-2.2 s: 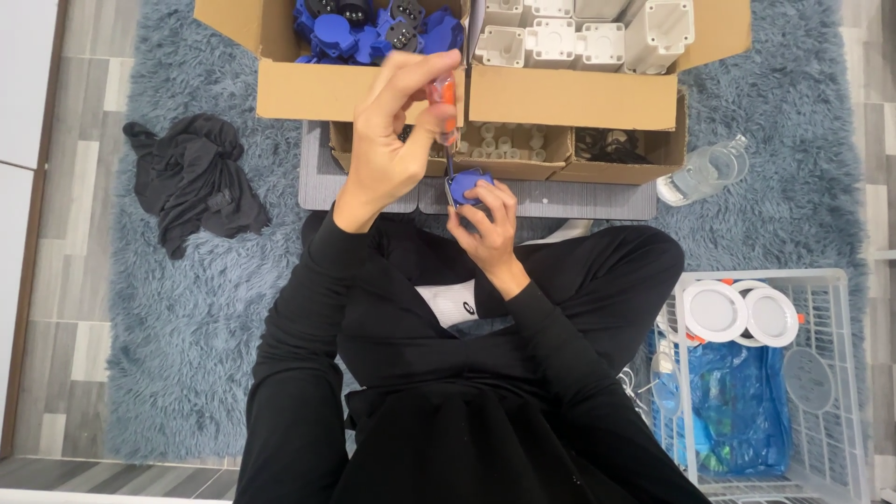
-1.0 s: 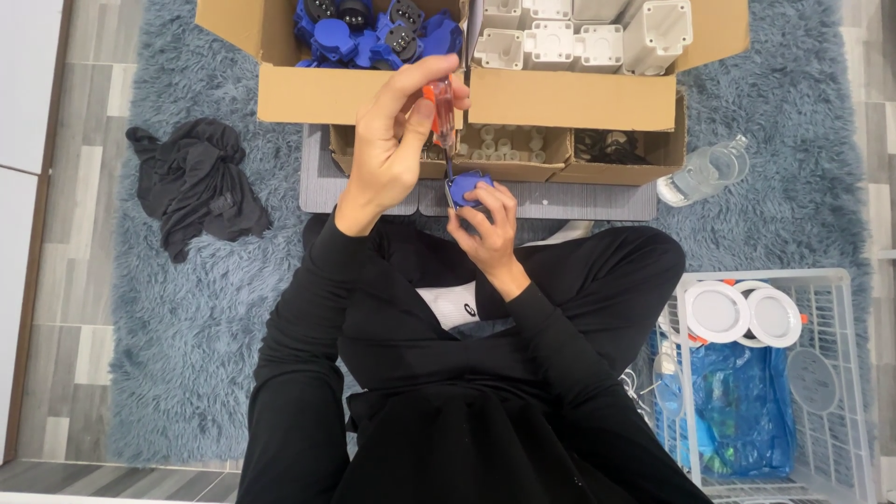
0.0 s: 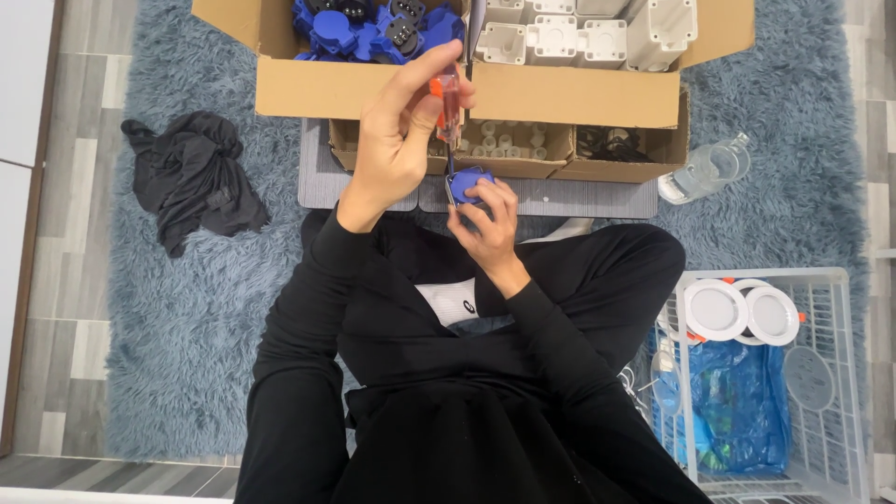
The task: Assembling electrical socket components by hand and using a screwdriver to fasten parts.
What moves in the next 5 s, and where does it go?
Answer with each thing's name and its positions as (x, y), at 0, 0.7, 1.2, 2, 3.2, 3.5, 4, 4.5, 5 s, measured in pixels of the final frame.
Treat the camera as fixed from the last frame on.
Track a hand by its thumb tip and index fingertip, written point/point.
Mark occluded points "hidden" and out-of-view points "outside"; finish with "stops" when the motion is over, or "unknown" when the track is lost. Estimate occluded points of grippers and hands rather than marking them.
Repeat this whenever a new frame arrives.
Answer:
orange-handled screwdriver: (449, 119) (451, 119) (453, 119) (452, 120) (415, 181) (444, 288) (466, 288) (478, 245) (478, 245)
white socket box with blue cover: (469, 189) (469, 189) (468, 191) (467, 190) (476, 193) (478, 196) (499, 224) (496, 278) (493, 279)
left hand: (446, 99)/(453, 51) (452, 98)/(463, 57) (448, 99)/(462, 58) (457, 102)/(466, 59) (438, 199)/(397, 118) (445, 292)/(460, 290) (463, 283)/(476, 290) (463, 272)/(491, 255) (491, 296)/(493, 256)
right hand: (452, 206)/(460, 208) (453, 208)/(459, 209) (453, 207)/(459, 210) (454, 208)/(459, 210) (464, 212)/(474, 211) (458, 212)/(497, 188) (485, 244)/(524, 195) (487, 305)/(498, 251) (496, 301)/(502, 259)

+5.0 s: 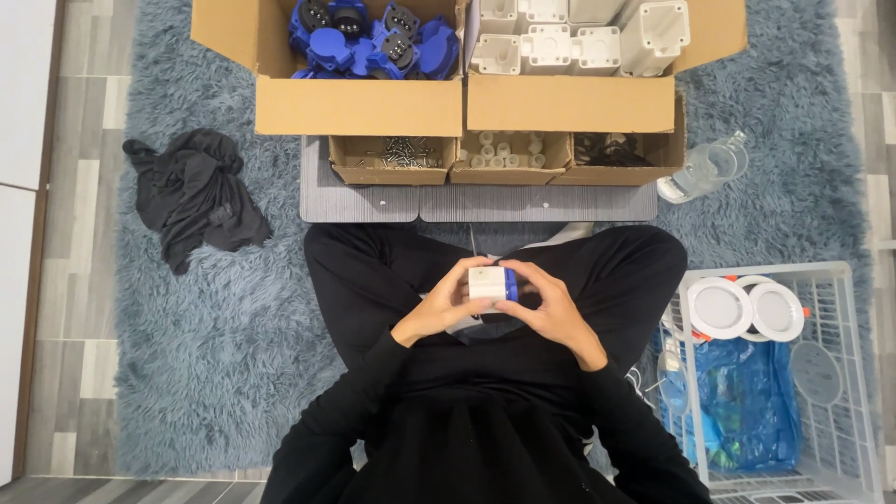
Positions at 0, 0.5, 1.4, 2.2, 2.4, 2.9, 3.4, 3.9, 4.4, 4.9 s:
white socket box with blue cover: (493, 284) (495, 286) (499, 288) (496, 290) (501, 297) (494, 292) (503, 291) (504, 294) (505, 297) (507, 303)
left hand: (491, 302)/(492, 260) (493, 316)/(495, 272) (501, 314)/(497, 270) (500, 318)/(494, 268) (504, 329)/(503, 272) (491, 300)/(495, 274) (497, 312)/(491, 267) (498, 315)/(495, 266) (503, 330)/(501, 273) (500, 316)/(504, 283)
right hand: (496, 306)/(501, 263) (514, 293)/(510, 261) (513, 303)/(509, 262) (507, 311)/(509, 266) (517, 292)/(507, 272) (502, 319)/(504, 269) (504, 314)/(506, 272) (503, 320)/(507, 277) (509, 304)/(508, 270) (506, 324)/(507, 274)

